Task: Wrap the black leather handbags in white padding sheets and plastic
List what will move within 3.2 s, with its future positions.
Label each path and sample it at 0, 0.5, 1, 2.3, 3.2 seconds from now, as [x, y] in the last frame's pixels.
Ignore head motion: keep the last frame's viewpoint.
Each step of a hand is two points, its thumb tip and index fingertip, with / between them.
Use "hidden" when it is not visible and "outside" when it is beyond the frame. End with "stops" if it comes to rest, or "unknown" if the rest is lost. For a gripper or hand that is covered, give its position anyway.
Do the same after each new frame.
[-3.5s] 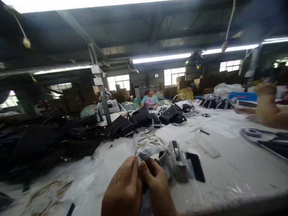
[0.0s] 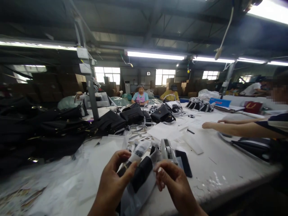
black leather handbag with wrapped handle: [140, 178] [136, 183] [138, 184] [138, 187] [132, 203]
piece of clear tape: [154, 170] [134, 161] [139, 167] hidden hidden
left hand: [136, 160]/[129, 156] [135, 167]/[131, 160] [137, 165]/[130, 157] [140, 164]/[135, 159] [133, 161]/[130, 151]
right hand: [159, 169]/[156, 172] [135, 161]/[144, 172] [143, 172]/[141, 169] [140, 165]/[139, 156] [140, 157]/[139, 154]

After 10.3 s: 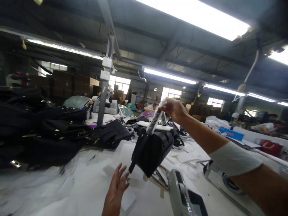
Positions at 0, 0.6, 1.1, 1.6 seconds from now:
black leather handbag with wrapped handle: [152, 150] outside outside outside
white foam padding strip: [155, 126] [150, 209] [128, 131] hidden
left hand: [121, 171]/[120, 164] [136, 181]/[126, 168] [124, 145]/[112, 129] outside
right hand: [165, 96]/[166, 101] [193, 184]/[197, 198] unknown

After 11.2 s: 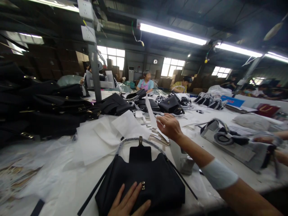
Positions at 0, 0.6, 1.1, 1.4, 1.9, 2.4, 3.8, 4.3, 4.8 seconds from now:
black leather handbag with wrapped handle: [142, 182] [141, 190] stops
thin white wrapping sheet: [151, 114] [139, 176] [138, 178] [142, 172] [138, 153] [134, 161] [124, 192] [149, 168] [139, 174]
left hand: [137, 208]/[150, 203] outside/[150, 202] outside/[143, 204] outside/[145, 201] outside/[146, 201] outside/[146, 201] unknown
right hand: [158, 124]/[156, 121] [151, 201]/[138, 187] [152, 205]/[138, 191] [160, 183]/[150, 166] [145, 184]/[145, 181] [140, 181]/[143, 184] [157, 187]/[141, 176] [151, 189]/[141, 174] [146, 200]/[134, 181]

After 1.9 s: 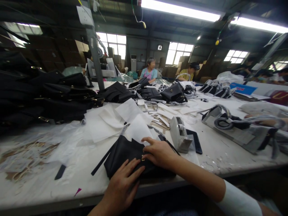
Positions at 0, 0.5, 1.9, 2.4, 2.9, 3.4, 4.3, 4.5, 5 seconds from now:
thin white wrapping sheet: [139, 132] [135, 139] [127, 160] [149, 144] [140, 150] [141, 149] [141, 153] [139, 152] [143, 152]
right hand: [145, 155]/[145, 154] [140, 154]/[144, 157] [155, 158]/[141, 150] [149, 160]/[142, 149] [146, 168]/[136, 154] [150, 166]/[143, 155] [146, 180]/[147, 158] [146, 176]/[147, 158] [150, 162]/[148, 156]

